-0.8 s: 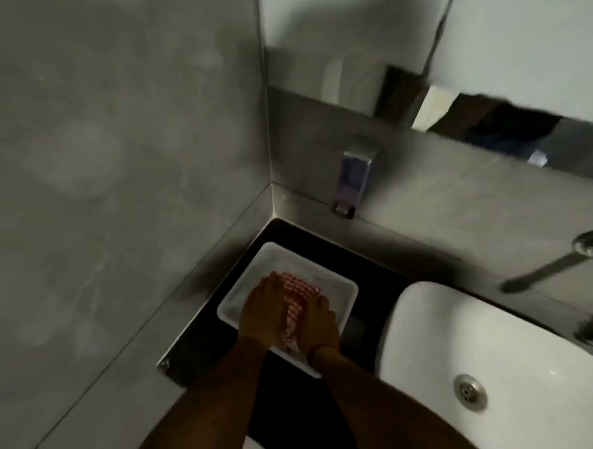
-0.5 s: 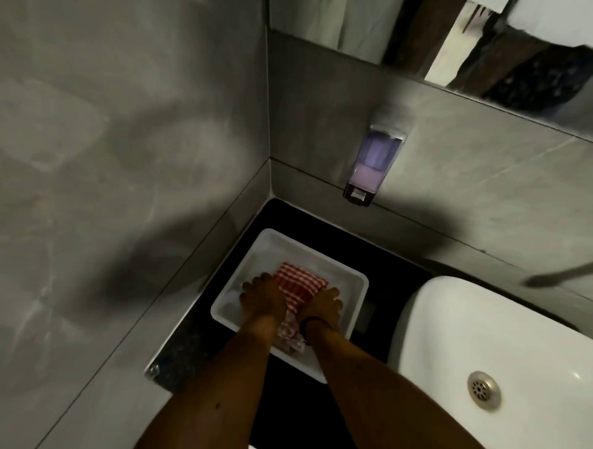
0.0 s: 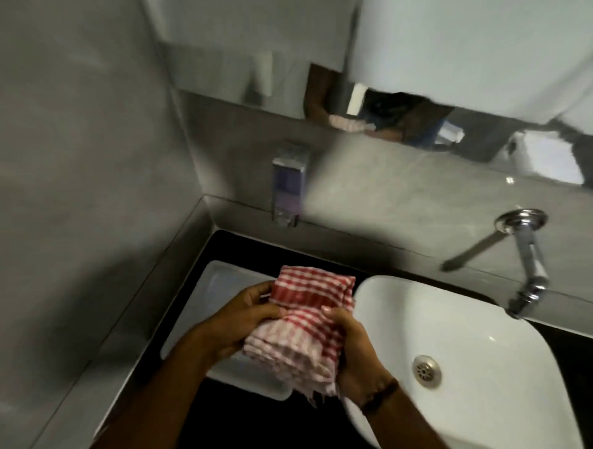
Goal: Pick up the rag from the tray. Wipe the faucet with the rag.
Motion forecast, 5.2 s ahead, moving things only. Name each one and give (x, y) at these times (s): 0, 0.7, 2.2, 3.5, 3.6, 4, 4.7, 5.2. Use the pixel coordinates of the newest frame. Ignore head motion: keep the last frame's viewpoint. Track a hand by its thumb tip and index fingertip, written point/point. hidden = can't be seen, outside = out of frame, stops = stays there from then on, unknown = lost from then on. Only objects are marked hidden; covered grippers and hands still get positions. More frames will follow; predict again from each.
red and white checkered rag: (302, 326) (553, 211) (504, 227) (512, 251) (512, 260) (506, 259) (515, 263) (419, 369)
left hand: (288, 310)/(295, 289) (391, 331)/(350, 301) (394, 329)/(348, 303) (402, 330)/(351, 295) (398, 334)/(350, 299) (396, 328)/(349, 298) (399, 327)/(348, 304) (381, 306)/(376, 312)
right hand: (310, 315)/(299, 312) (540, 232)/(539, 232) (473, 258)/(473, 242) (515, 223)/(505, 230) (529, 242)/(513, 241) (514, 230)/(499, 233) (542, 235)/(520, 243) (500, 346)/(420, 333)

